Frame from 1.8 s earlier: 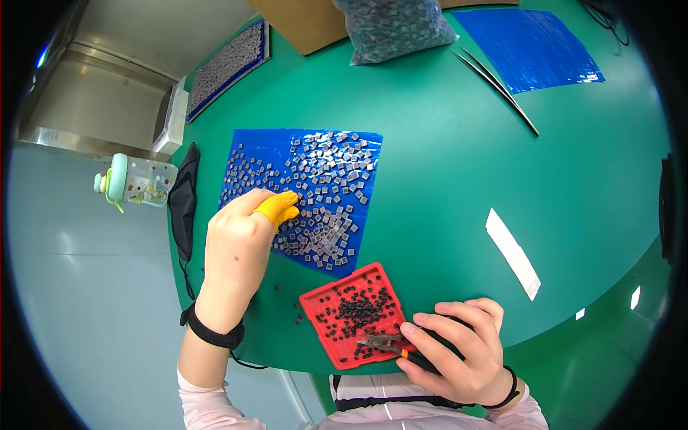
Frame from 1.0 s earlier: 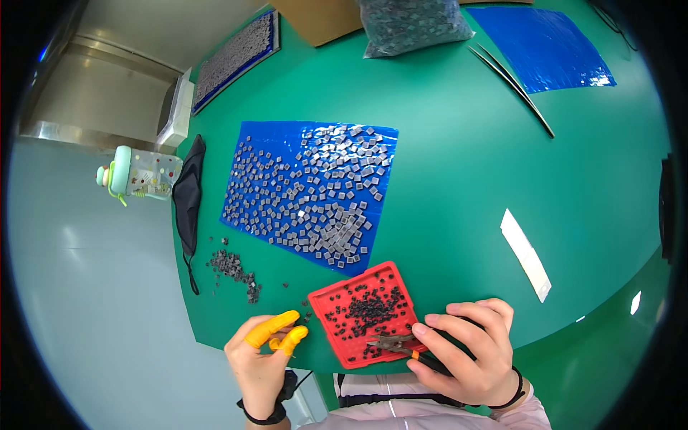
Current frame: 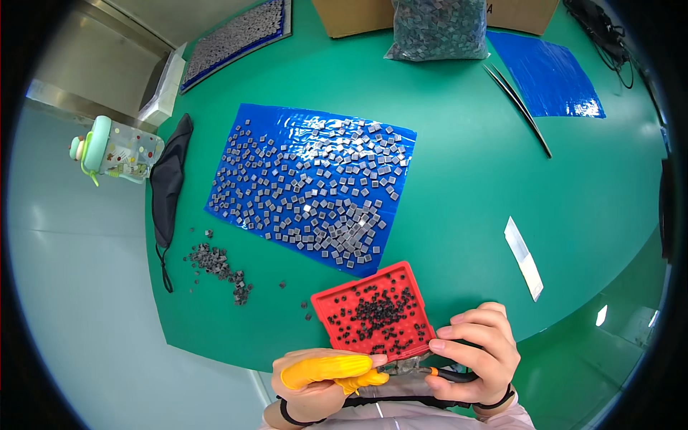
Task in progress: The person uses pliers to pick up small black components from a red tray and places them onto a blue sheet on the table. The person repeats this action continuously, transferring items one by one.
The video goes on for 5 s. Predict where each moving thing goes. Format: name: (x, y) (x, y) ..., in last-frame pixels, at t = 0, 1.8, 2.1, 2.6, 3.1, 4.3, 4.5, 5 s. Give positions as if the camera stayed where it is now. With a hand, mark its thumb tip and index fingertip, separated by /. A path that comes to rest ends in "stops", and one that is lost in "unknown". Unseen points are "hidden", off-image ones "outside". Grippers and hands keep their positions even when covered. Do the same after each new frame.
left hand: (359, 366)/(361, 356) (385, 379)/(380, 375) (383, 386)/(383, 347) (368, 377)/(380, 365) (381, 375)/(390, 367) (389, 379)/(381, 360) stops

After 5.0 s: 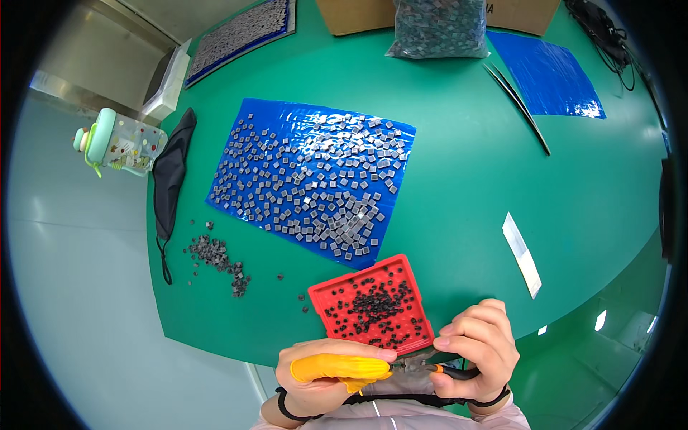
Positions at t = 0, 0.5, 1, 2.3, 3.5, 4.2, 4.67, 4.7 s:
pliers with orange and black handles: (433, 362) (433, 339) (422, 329) (420, 336) (419, 348) (422, 360) stops
left hand: (385, 370)/(376, 354) (348, 354)/(336, 340) (274, 261)/(293, 234) (294, 262)/(301, 242) (352, 346)/(362, 332) (374, 374)/(372, 343) (370, 370)/(374, 337) (371, 370)/(375, 337)
right hand: (420, 374)/(441, 342) (425, 354)/(445, 325) (422, 344)/(434, 316) (416, 352)/(431, 320) (418, 361)/(429, 328) (414, 372)/(430, 345) stops

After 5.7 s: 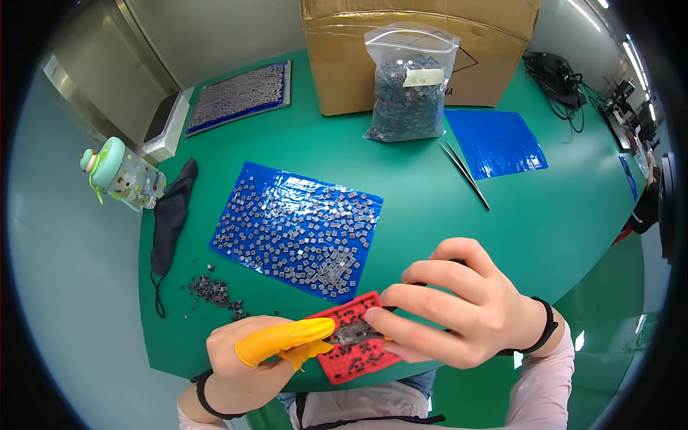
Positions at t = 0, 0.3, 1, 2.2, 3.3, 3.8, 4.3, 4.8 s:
pliers with orange and black handles: (374, 330) (360, 317) (365, 305) (386, 293) (384, 209) (372, 241) (364, 273) (368, 300)
left hand: (311, 344)/(306, 326) (308, 329)/(317, 305) (301, 316)/(308, 293) (308, 321)/(303, 292) (286, 289)/(268, 300) (291, 294)/(288, 271) (270, 289)/(282, 283) (298, 330)/(296, 284)
right hand: (403, 327)/(391, 313) (390, 325)/(382, 304) (374, 315)/(364, 289) (389, 305)/(388, 274) (404, 215)/(396, 197) (389, 254)/(383, 228) (378, 283)/(368, 255) (378, 307)/(371, 280)

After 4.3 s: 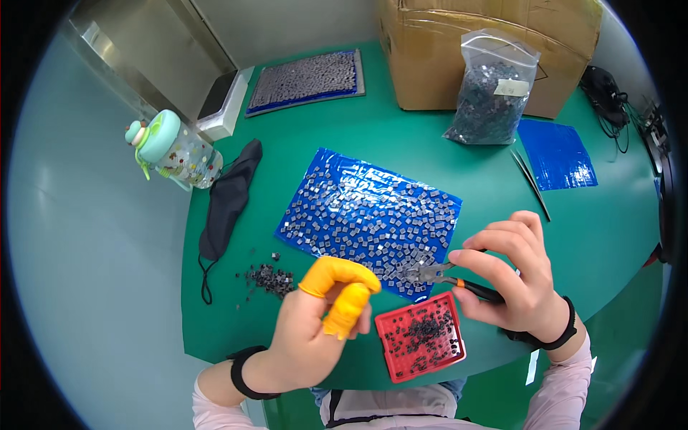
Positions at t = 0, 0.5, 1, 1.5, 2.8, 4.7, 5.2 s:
pliers with orange and black handles: (451, 275) (454, 302) (448, 318) (444, 345) (441, 351) (452, 335) (439, 346)
small dark square component: hidden hidden (399, 326) (397, 361) (395, 367) (399, 346) (395, 363)
left hand: (361, 288)/(370, 282) (387, 331)/(385, 283) (397, 344)/(399, 312) (376, 361)/(388, 356) (385, 375)/(390, 362) (387, 351)/(386, 306) (386, 363)/(389, 351)
right hand: (460, 286)/(461, 258) (460, 310)/(463, 283) (452, 326)/(450, 299) (446, 349)/(440, 332) (442, 351)/(440, 340) (448, 349)/(455, 316) (442, 355)/(438, 331)

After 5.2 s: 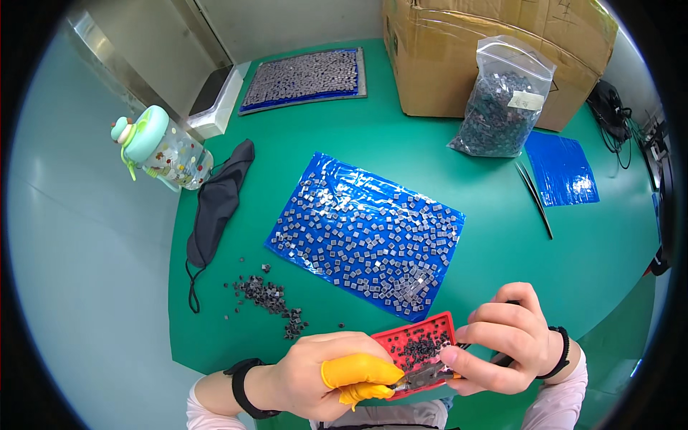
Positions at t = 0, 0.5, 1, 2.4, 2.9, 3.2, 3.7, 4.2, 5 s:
pliers with orange and black handles: (440, 371) (449, 361) (447, 365) (447, 360) (447, 359) (448, 356) (426, 349) (422, 354) (418, 362)
small dark square component: (393, 387) (398, 374) (396, 377) (398, 371) (392, 369) (391, 369) hidden hidden hidden
left hand: (384, 386)/(387, 374) (386, 385)/(384, 350) (383, 380)/(387, 360) (380, 370)/(381, 357) (385, 374)/(385, 352) (386, 384)/(378, 344) (327, 314)/(350, 287) (308, 289)/(322, 253) (308, 259)/(311, 244)
right hand: (441, 378)/(440, 358) (445, 374)/(454, 345) (444, 374)/(449, 350) (445, 373)/(451, 342) (444, 373)/(452, 342) (444, 371)/(454, 338) (448, 350)/(435, 336) (446, 355)/(433, 339) (443, 363)/(438, 347)

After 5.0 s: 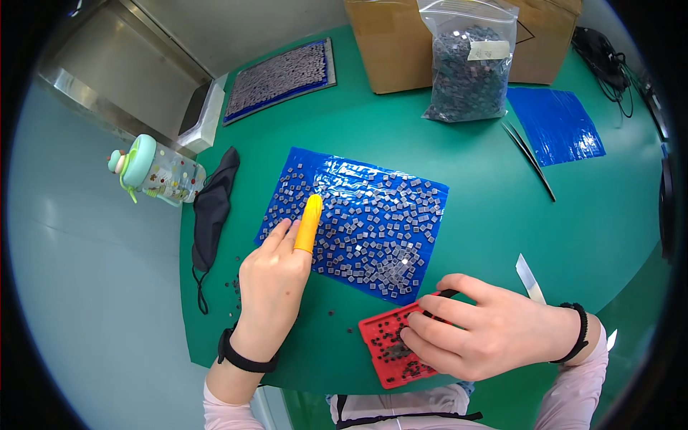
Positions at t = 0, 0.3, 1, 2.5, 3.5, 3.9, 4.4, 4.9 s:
pliers with orange and black handles: (406, 348) (407, 349) (408, 345) (429, 328) (427, 337) (430, 336) (434, 324) (435, 329)
small dark square component: (331, 313) (331, 313) hidden (376, 336) (373, 347) (378, 343) (380, 328) (384, 335)
left hand: (295, 252)/(296, 237) (287, 251)/(296, 226) (320, 322)/(322, 306) (361, 341)/(364, 321) (362, 354)/(362, 313) (376, 348)/(363, 313) (370, 335)/(375, 318) (369, 328)/(393, 327)
right hand: (435, 348)/(426, 331) (433, 349)/(430, 332) (436, 345)/(429, 329) (434, 339)/(435, 308) (433, 346)/(432, 317) (437, 343)/(433, 317) (452, 315)/(436, 308) (437, 340)/(438, 315)

